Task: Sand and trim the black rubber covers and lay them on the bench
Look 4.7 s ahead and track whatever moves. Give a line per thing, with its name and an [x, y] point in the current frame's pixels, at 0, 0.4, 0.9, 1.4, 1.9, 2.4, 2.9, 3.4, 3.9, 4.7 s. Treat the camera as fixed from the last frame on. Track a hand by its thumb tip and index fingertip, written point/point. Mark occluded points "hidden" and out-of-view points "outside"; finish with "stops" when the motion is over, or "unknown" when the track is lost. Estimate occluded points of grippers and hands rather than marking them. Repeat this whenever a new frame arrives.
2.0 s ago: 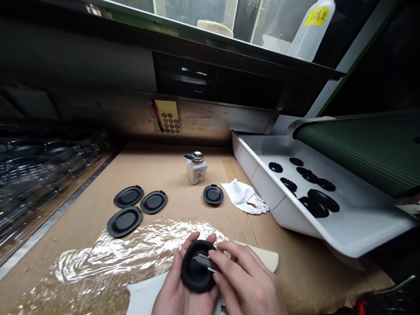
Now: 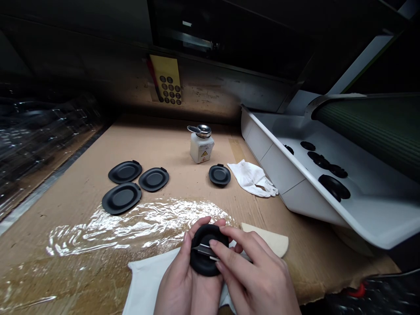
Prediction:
black oval rubber cover: [207, 249] [208, 255] [216, 255] [211, 251] [212, 252] [210, 257] [213, 253] stops
metal utility knife: [210, 252] [267, 212] [288, 218] stops
beige half-round sanding pad: [269, 241] [269, 241] [269, 230] [231, 259] [242, 256] [210, 237] [253, 245] [217, 275] [215, 240] [256, 227]
left hand: [196, 236]/[207, 220] [193, 234]/[207, 223] [204, 239]/[215, 220] [204, 234]/[219, 225] [209, 233]/[219, 223] [196, 231]/[218, 229] [196, 231]/[217, 221] [194, 233]/[221, 229] [197, 231]/[221, 226] [198, 233]/[219, 223]
right hand: [227, 258]/[211, 242] [273, 218]/[264, 207] [271, 240]/[257, 218] [238, 266]/[224, 256] [258, 254]/[245, 250] [221, 249]/[209, 241] [259, 254]/[247, 247] [234, 284]/[222, 271] [228, 254]/[217, 240] [262, 233]/[254, 224]

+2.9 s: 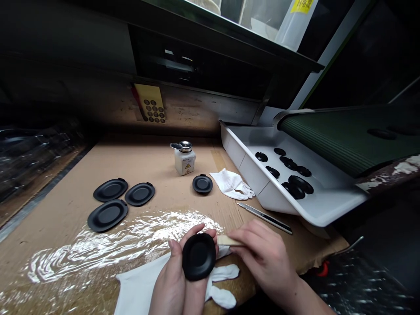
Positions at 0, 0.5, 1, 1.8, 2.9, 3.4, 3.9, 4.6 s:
black oval rubber cover: [198, 256] [199, 255] [197, 258] [198, 255] [207, 206] stops
beige half-round sanding pad: [229, 241] [199, 271] [197, 241] [236, 228] [240, 237] stops
right hand: [231, 247]/[222, 242] [211, 273]/[202, 266] [207, 250]/[198, 240] [239, 231]/[233, 224] [206, 191]/[211, 190] [209, 192]/[212, 191] [197, 186]/[195, 169] [206, 183]/[203, 167]

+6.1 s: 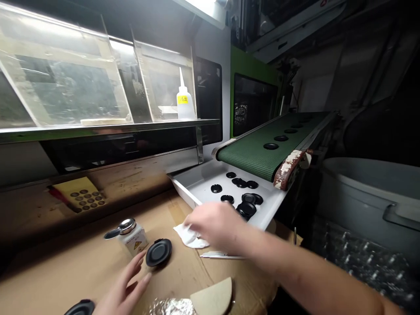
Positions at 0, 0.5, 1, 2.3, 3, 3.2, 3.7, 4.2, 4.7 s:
beige half-round sanding pad: [213, 298] [213, 298] hidden outside outside outside outside outside outside
right hand: [194, 227]/[187, 227] [239, 209]/[236, 201] outside/[161, 295] outside outside outside outside outside outside

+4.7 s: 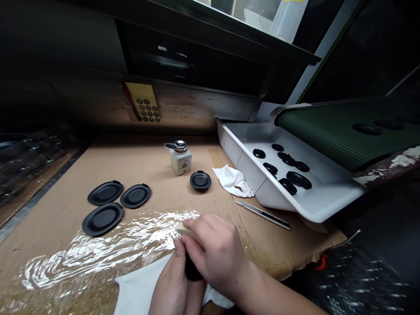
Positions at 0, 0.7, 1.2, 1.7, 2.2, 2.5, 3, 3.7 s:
black oval rubber cover: [193, 266] [194, 254] [184, 258] [183, 252] stops
metal utility knife: [263, 214] [247, 206] [236, 214] [194, 248] [192, 247] [192, 246] [192, 249] [192, 251]
beige half-round sanding pad: [184, 230] [239, 238] stops
left hand: [183, 236]/[200, 226] [182, 240]/[192, 220] [175, 241]/[187, 231] [178, 244]/[185, 225] stops
right hand: [191, 236]/[186, 226] [248, 213]/[243, 206] [241, 218]/[235, 214] [204, 253]/[193, 237] [202, 252]/[191, 237] [202, 253]/[192, 237] [203, 255]/[191, 241] [203, 257]/[190, 243]

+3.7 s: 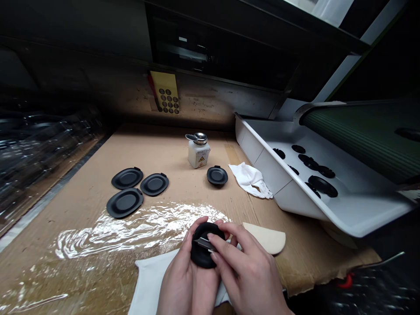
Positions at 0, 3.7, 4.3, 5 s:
black oval rubber cover: [206, 245] [221, 171] stops
black oval rubber cover: hidden [261, 231] [212, 244] [212, 247]
metal utility knife: [209, 244] hidden [277, 213] [277, 213]
beige half-round sanding pad: [268, 238] hidden [267, 225] [237, 246]
left hand: [196, 233]/[203, 217] [225, 230]/[230, 215] [204, 224]/[214, 215] [197, 228]/[213, 221]
right hand: [222, 253]/[208, 236] [255, 242]/[252, 187] [269, 231]/[254, 218] [237, 251]/[224, 243]

